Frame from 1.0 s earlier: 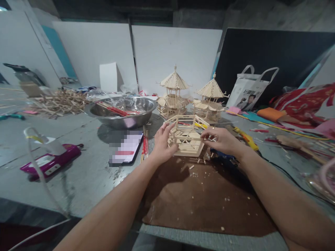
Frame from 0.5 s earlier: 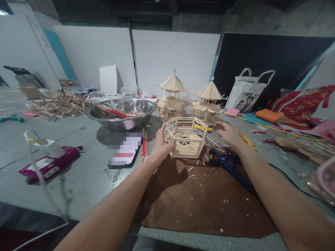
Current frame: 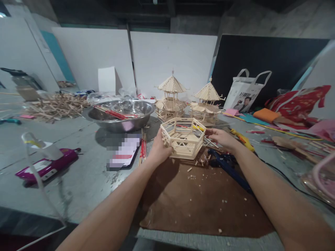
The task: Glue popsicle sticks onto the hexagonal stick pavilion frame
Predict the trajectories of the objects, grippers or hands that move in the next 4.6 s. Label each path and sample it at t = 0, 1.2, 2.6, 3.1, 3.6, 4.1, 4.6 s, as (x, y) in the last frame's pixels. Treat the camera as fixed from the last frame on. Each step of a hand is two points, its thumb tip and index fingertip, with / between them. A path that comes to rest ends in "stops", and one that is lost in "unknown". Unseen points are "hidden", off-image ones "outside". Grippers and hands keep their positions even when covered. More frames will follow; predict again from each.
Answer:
left hand: (171, 148)/(164, 127) (162, 138)/(163, 138) (164, 139)/(164, 139) (165, 137)/(165, 140) (164, 135)/(164, 142) (165, 136)/(164, 139) (159, 132)/(160, 136)
right hand: (209, 139)/(201, 133) (204, 141)/(206, 144) (218, 128)/(222, 134) (222, 140)/(220, 138) (220, 154)/(218, 153) (214, 153)/(211, 153) (205, 160)/(204, 162)

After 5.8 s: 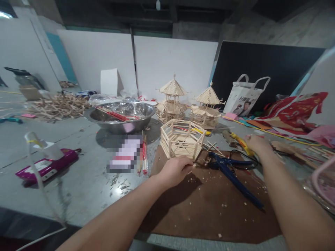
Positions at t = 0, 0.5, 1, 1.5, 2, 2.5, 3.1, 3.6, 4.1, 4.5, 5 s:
yellow hot glue gun: (242, 144) (241, 139) (246, 126) (226, 118) (212, 130) (201, 134) (192, 138) (192, 138) (192, 138) (193, 138) (195, 137)

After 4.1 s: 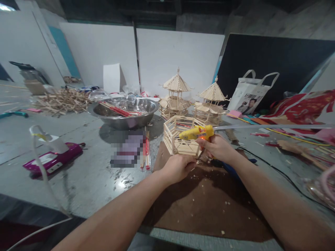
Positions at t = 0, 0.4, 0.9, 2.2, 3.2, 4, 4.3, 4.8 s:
yellow hot glue gun: (199, 133) (200, 133) (201, 133) (206, 132) (221, 128) (218, 130) (219, 130) (222, 130)
right hand: (196, 140)/(199, 148) (197, 140)/(200, 147) (198, 139)/(205, 148) (202, 138)/(208, 146) (218, 134)/(227, 144) (217, 136)/(225, 144) (217, 136)/(227, 144) (220, 136)/(229, 143)

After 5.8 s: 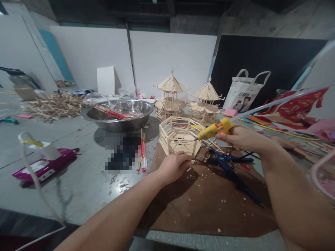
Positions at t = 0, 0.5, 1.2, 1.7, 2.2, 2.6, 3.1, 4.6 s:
yellow hot glue gun: (218, 130) (234, 122) (239, 137) (239, 139) stops
short wooden stick: (193, 162) (192, 161) (192, 161) (190, 157) (187, 149) (180, 139) (177, 139) (176, 140)
left hand: (190, 163)/(191, 164) (189, 163)/(191, 164) (189, 163)/(190, 166) (189, 157)/(184, 164) (185, 150)/(183, 161) (186, 158)/(189, 156) (185, 159)/(185, 160) (185, 158)/(185, 160)
right hand: (215, 137)/(221, 142) (232, 124)/(235, 132) (234, 139)/(239, 143) (213, 131)/(211, 130) (191, 150)/(191, 152) (181, 138)/(180, 140) (178, 139)/(177, 141) (176, 140)/(172, 140)

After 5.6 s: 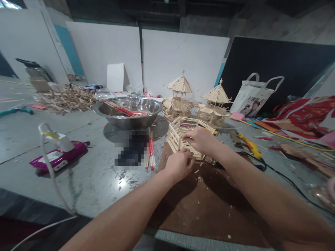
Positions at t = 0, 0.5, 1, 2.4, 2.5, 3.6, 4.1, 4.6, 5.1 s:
short wooden stick: hidden hidden hidden hidden (211, 158) (203, 150) (204, 140) stops
left hand: (193, 159)/(193, 161) (193, 159)/(194, 160) (193, 159)/(193, 161) (189, 163)/(191, 163) (191, 166)/(193, 167) (190, 158)/(193, 157) stops
right hand: (186, 138)/(182, 139) (184, 138)/(184, 141) (184, 139)/(185, 142) (218, 159)/(215, 160) (215, 161)/(211, 162) (204, 154)/(204, 156) (205, 140)/(205, 141) stops

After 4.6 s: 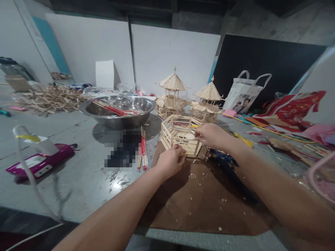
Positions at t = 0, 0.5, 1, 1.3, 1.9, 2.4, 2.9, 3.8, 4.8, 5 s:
left hand: (184, 156)/(186, 154) (184, 156)/(186, 154) (184, 157)/(186, 155) (184, 156)/(186, 155) (184, 155)/(186, 155) (185, 158)/(186, 161) (187, 158)/(186, 164) (186, 157)/(190, 157) (186, 157)/(189, 158) (186, 158)/(188, 159)
right hand: (196, 138)/(196, 139) (195, 138)/(196, 140) (195, 139)/(196, 140) (195, 138)/(196, 140) (227, 131)/(225, 134) (217, 147)/(218, 147) (220, 151)/(220, 152) (192, 136)/(192, 138) (205, 132)/(205, 134) (222, 139)/(223, 141)

